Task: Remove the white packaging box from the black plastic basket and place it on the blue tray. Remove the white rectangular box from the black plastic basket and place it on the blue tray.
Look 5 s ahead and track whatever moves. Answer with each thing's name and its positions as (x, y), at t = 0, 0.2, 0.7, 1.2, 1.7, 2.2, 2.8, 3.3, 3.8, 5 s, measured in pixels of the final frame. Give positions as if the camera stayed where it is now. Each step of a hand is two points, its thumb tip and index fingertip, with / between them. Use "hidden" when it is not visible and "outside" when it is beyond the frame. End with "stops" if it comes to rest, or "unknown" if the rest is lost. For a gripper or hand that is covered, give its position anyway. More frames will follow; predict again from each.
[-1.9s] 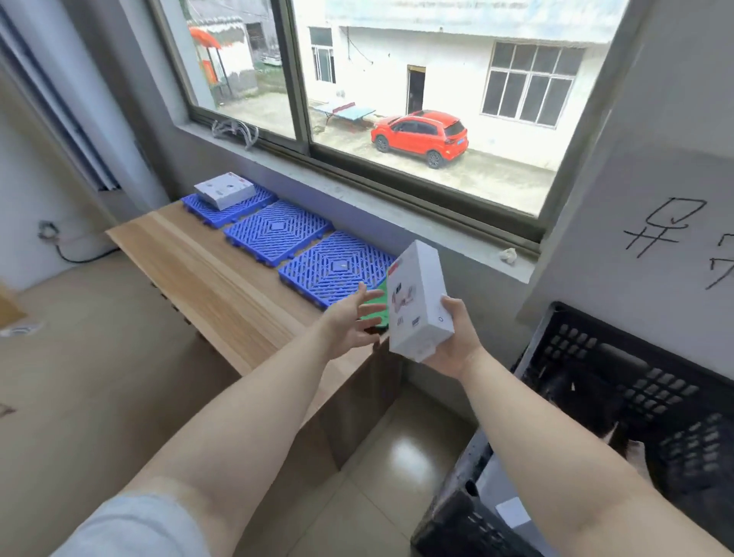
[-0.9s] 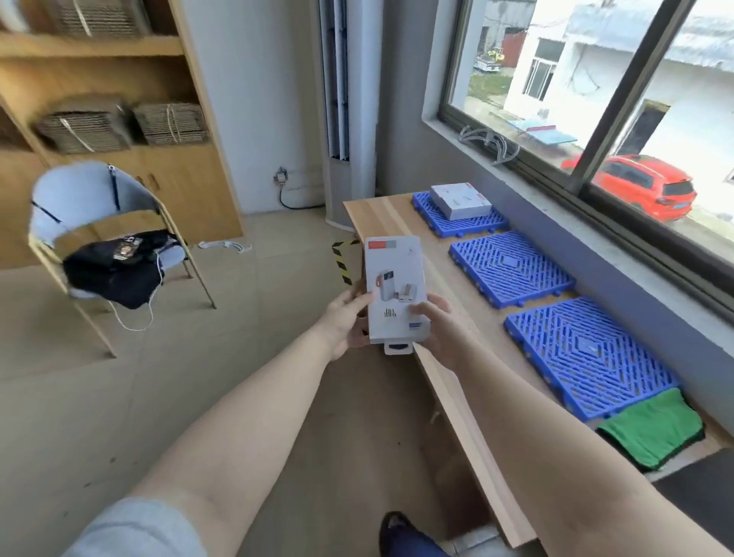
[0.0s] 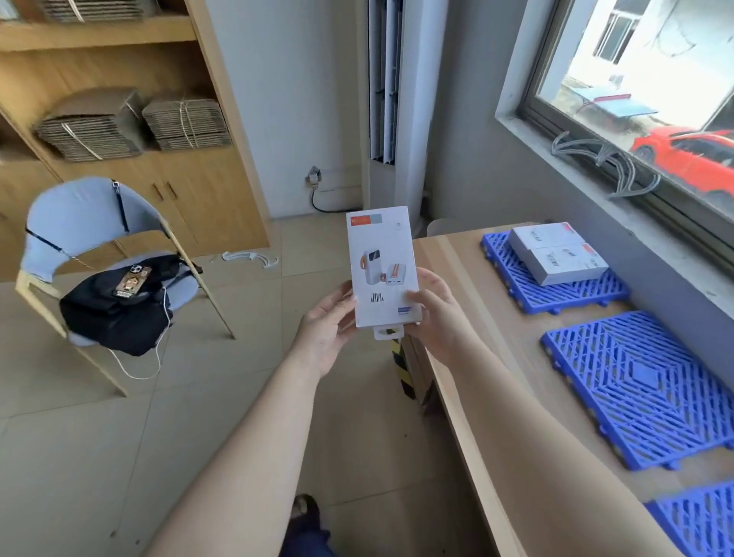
white printed power bank box: (383, 268) (376, 241) (413, 190) (513, 164) (551, 190) (567, 208) (564, 215) (563, 204) (562, 197) hidden
left hand: (357, 300)/(359, 282) (355, 269)/(360, 253) (390, 203)/(399, 192) (485, 176)/(496, 171) (526, 196)/(537, 194) (545, 213)/(554, 216) (540, 221)/(550, 223) (548, 215)/(561, 214) (541, 232)/(559, 228) (395, 541)/outside
right hand: (404, 299)/(406, 276) (397, 269)/(401, 249) (420, 219)/(432, 211) (521, 194)/(530, 183) (549, 219)/(563, 213) (559, 238)/(572, 238) (555, 246)/(569, 242) (552, 235)/(572, 238) (543, 247)/(573, 253) (362, 550)/outside

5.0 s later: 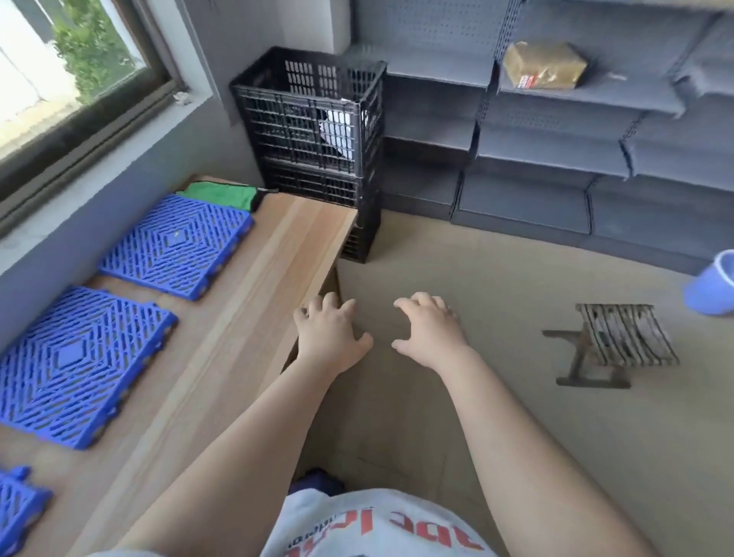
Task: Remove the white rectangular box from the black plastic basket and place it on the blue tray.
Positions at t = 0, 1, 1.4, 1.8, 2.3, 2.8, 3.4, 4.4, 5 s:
plain white rectangular box: hidden hidden (351, 110) (351, 110) (351, 110) (351, 110) (355, 108) (312, 29) (303, 19)
left hand: (370, 332)/(355, 304) (407, 136)/(396, 121) (411, 107)/(398, 92) (412, 68)/(392, 57) (378, 67)/(358, 60) (350, 69)/(333, 65) (359, 105)/(337, 113) (314, 13)/(302, 24) (310, 5)/(293, 21)
right hand: (394, 341)/(396, 302) (425, 148)/(429, 126) (425, 115)/(425, 97) (425, 67)/(419, 49) (391, 62)/(381, 51) (360, 63)/(350, 59) (364, 85)/(353, 90) (323, 22)/(318, 32) (318, 9)/(311, 8)

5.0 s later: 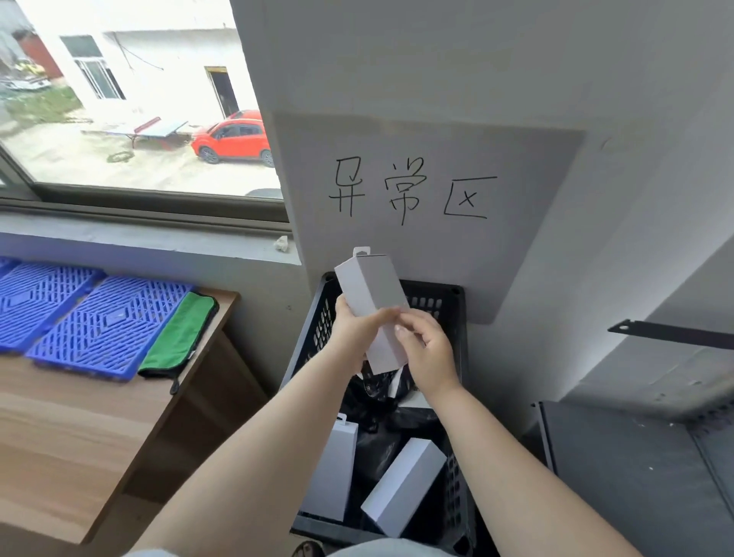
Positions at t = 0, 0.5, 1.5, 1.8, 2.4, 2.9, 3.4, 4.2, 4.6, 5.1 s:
plain white rectangular box: (375, 310) (361, 307) (186, 333) (105, 365) outside outside outside outside outside outside
left hand: (399, 308)/(365, 295) (357, 311)/(352, 301) (214, 338)/(209, 327) (74, 379)/(105, 366) outside outside outside outside outside outside
right hand: (396, 325)/(387, 314) (389, 335)/(384, 321) (226, 376)/(225, 347) (131, 382)/(137, 367) outside outside outside outside outside outside/(2, 292)

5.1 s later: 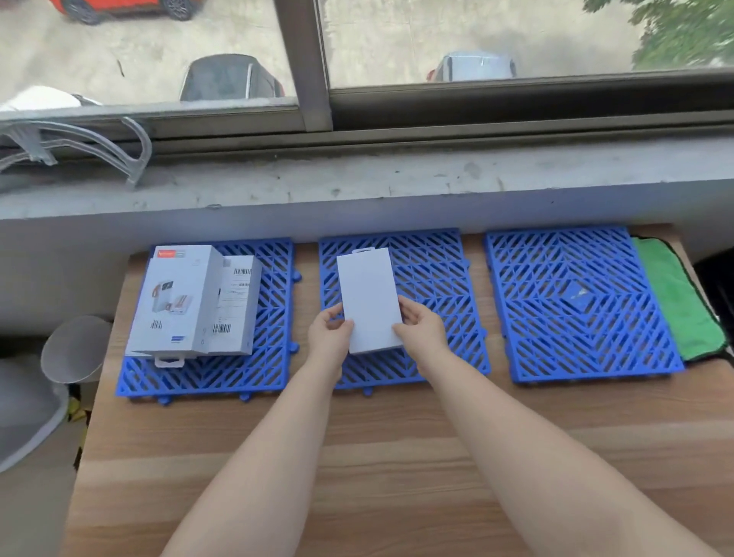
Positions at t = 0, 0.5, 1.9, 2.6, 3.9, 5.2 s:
left hand: (348, 321)/(341, 308) (344, 312)/(336, 301) (489, 515)/(493, 454) outside outside outside
right hand: (397, 329)/(400, 300) (388, 323)/(392, 296) (511, 539)/(531, 484) outside outside outside

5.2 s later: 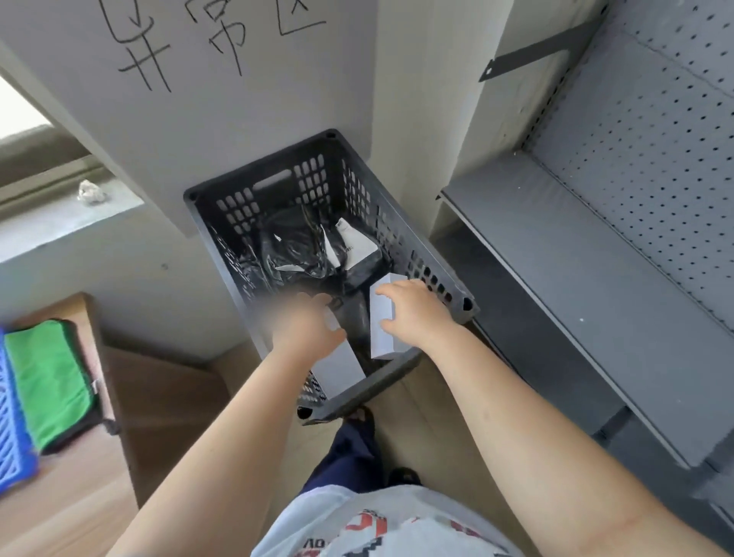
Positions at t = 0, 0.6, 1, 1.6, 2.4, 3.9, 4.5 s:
plain white rectangular box: (335, 363) (331, 349) (330, 352) (321, 260) (332, 209) (131, 339) outside
left hand: (342, 327)/(327, 293) (316, 332)/(313, 305) (313, 342)/(306, 321) (308, 251)/(282, 208) (315, 226)/(312, 220) (153, 371)/(80, 348) outside
right hand: (383, 316)/(377, 285) (336, 314)/(325, 294) (328, 330)/(318, 316) (325, 226)/(314, 214) (358, 198)/(343, 190) (150, 377)/(163, 323) outside

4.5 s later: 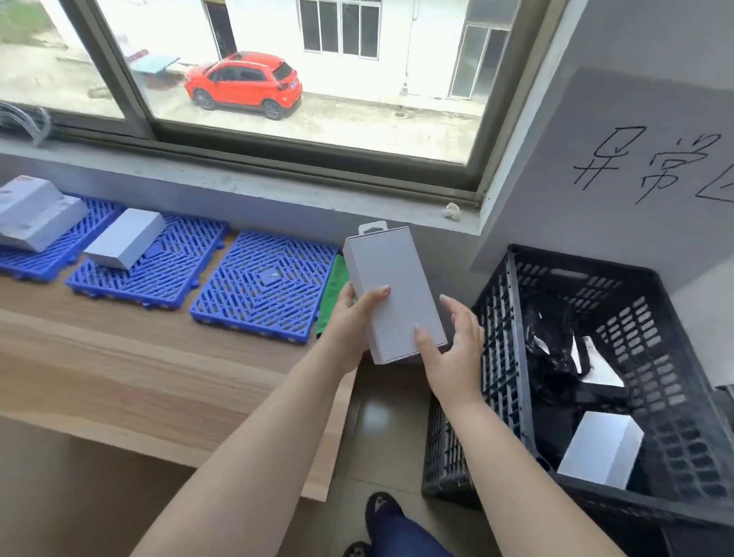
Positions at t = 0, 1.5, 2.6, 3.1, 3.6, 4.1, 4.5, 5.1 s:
plain white rectangular box: (395, 295) (139, 255) (122, 219) (135, 219) (136, 225) (135, 226) (137, 225) (130, 220)
left hand: (392, 292)/(379, 280) (125, 262)/(138, 255) (101, 226)/(118, 233) (105, 207)/(135, 231) (109, 213)/(134, 243) (104, 220)/(130, 240) (123, 228)/(137, 237) (129, 258)/(142, 246)
right hand: (419, 325)/(436, 300) (173, 282)/(176, 282) (147, 250)/(154, 247) (160, 249)/(175, 250) (159, 258)/(172, 253) (157, 260)/(166, 251) (157, 253)/(171, 243) (151, 275)/(168, 252)

